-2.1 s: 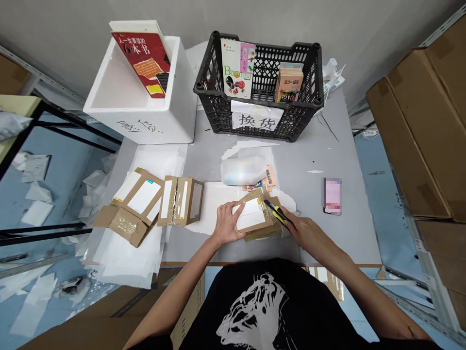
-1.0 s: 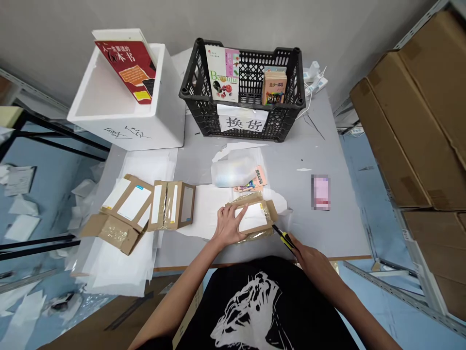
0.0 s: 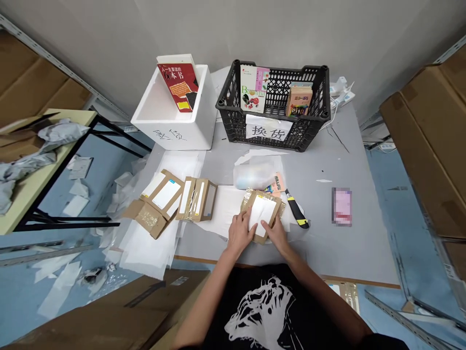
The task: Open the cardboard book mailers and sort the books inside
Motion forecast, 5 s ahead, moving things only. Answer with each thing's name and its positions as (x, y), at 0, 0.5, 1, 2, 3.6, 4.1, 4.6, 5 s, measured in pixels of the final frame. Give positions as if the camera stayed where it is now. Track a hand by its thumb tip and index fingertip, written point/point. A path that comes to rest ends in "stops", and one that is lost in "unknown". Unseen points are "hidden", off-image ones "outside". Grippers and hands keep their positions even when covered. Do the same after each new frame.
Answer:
cardboard mailer box with white labels: (261, 214) (261, 213) (260, 214) (260, 218) (251, 225) (254, 228) stops
left hand: (255, 223)/(250, 206) (262, 219)/(255, 199) (250, 216)/(253, 207) (247, 213)/(246, 208) (245, 276)/(262, 256) (225, 249)/(225, 242) (245, 232)/(241, 220) (242, 230)/(240, 218)

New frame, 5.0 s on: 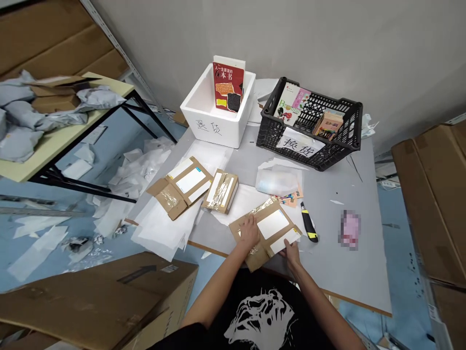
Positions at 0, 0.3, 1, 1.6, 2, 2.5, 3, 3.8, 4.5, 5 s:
cardboard mailer box with white labels: (267, 231) (278, 225) (142, 189) (183, 190) (179, 185) stops
cardboard mailer box with white labels: (221, 192) (221, 192) (221, 192) (221, 192) (222, 193) (219, 192) (260, 215) (266, 216) stops
black and yellow utility knife: (308, 223) (308, 223) (308, 223) (308, 223) (308, 223) (308, 223) (305, 218) (310, 222) (297, 219) (299, 220)
left hand: (257, 230)/(256, 218) (252, 217)/(246, 205) (111, 193)/(119, 192) (166, 183)/(164, 174) (210, 187)/(207, 179) (225, 197)/(212, 176) (256, 229)/(267, 202) (271, 227)/(273, 202) stops
right hand: (283, 238)/(286, 237) (297, 239)/(297, 240) (194, 182)/(196, 181) (233, 203)/(234, 205) (228, 197)/(230, 190) (253, 205)/(251, 199) (300, 225)/(306, 219) (314, 228)/(311, 218) (304, 227)/(298, 214) (305, 227)/(299, 215)

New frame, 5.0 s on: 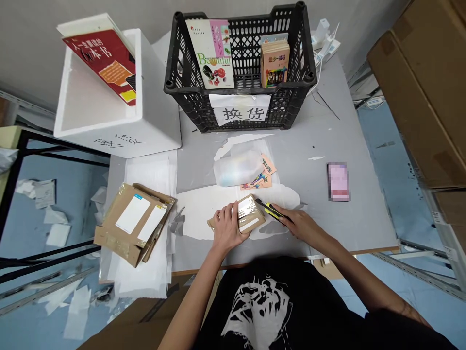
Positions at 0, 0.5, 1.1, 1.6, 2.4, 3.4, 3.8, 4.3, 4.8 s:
cardboard mailer box with white labels: (240, 217) (241, 217) (241, 217) (241, 217) (236, 214) (261, 215) stops
black and yellow utility knife: (273, 212) (276, 217) (279, 223) (281, 227) (307, 217) (262, 214) (264, 217) (274, 243) (284, 260)
left hand: (248, 228)/(237, 202) (249, 228)/(238, 202) (249, 229)/(238, 202) (248, 229)/(238, 202) (250, 212)/(221, 203) (254, 217)/(238, 204) stops
right hand: (281, 218)/(272, 204) (284, 224)/(274, 210) (290, 229)/(277, 215) (290, 235)/(278, 220) (314, 229)/(310, 207) (270, 228)/(261, 208) (272, 233)/(258, 214) (286, 264)/(271, 240) (304, 287)/(284, 259)

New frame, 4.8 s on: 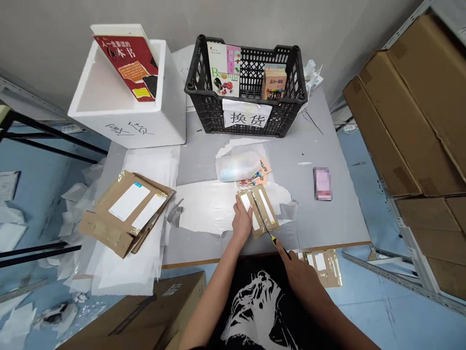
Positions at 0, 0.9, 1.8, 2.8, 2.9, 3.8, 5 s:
cardboard mailer box with white labels: (258, 210) (245, 207) (231, 214) (234, 214) (234, 213) (240, 214) (235, 221)
black and yellow utility knife: (278, 245) (286, 217) (259, 212) (269, 225) (269, 224) (284, 205) (284, 205)
left hand: (250, 206)/(237, 196) (244, 223)/(239, 192) (237, 229)/(225, 200) (238, 228)/(228, 201) (238, 228)/(228, 201) (238, 213)/(227, 198) (217, 212)/(217, 210)
right hand: (296, 266)/(278, 243) (293, 226)/(288, 210) (269, 217)/(260, 206) (282, 231)/(270, 217) (283, 232)/(271, 218) unknown

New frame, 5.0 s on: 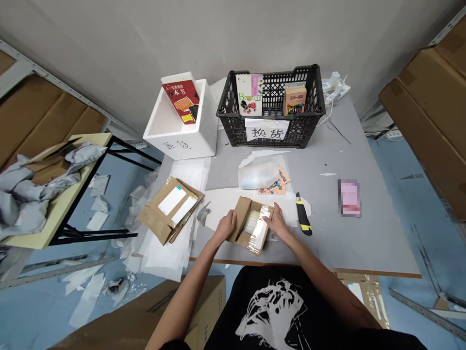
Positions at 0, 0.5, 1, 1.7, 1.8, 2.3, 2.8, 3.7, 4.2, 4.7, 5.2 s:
cardboard mailer box with white labels: (250, 225) (256, 226) (258, 224) (260, 223) (258, 224) (254, 226) (255, 229) (249, 229) (246, 221) (251, 195) (250, 179)
yellow and green book in translucent wrap: (252, 224) (256, 224) (258, 224) (260, 222) (259, 223) (259, 224) (256, 225) (252, 226) (250, 214) (251, 206) (253, 198)
left hand: (235, 215)/(236, 213) (248, 224)/(236, 210) (249, 223)/(242, 213) (245, 225)/(240, 217) (245, 226)/(241, 219) (247, 209)/(254, 200) (233, 212)/(233, 219) (223, 228)/(226, 225) (214, 217)/(228, 217) (227, 197)/(231, 203) (220, 187)/(225, 184)
right hand: (262, 217)/(270, 203) (260, 221)/(266, 199) (264, 219)/(270, 202) (280, 225)/(274, 212) (271, 227)/(270, 213) (270, 229)/(274, 214) (266, 231)/(282, 210) (275, 226)/(273, 219) (271, 208)/(266, 203) (272, 204)/(271, 198) (278, 193)/(276, 184)

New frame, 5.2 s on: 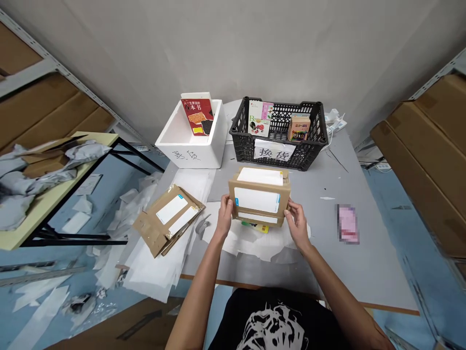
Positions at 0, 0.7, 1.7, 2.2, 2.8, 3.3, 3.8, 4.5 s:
cardboard mailer box with white labels: (259, 196) (240, 245) (259, 245) (275, 247) (279, 249) (279, 250) (282, 252) (283, 252)
black and yellow utility knife: (303, 236) (303, 236) (303, 236) (302, 232) (299, 242) (276, 246) (277, 247) (303, 268)
left hand: (230, 201)/(233, 198) (221, 239)/(218, 230) (239, 237)/(238, 237) (254, 244)/(255, 238) (260, 244)/(261, 240) stops
right hand: (286, 213)/(284, 203) (265, 220)/(261, 222) (283, 273)/(278, 266) (304, 244)/(308, 234) (308, 251)/(300, 234) (299, 258)/(277, 243) (304, 265)/(278, 245) (343, 300)/(304, 265)

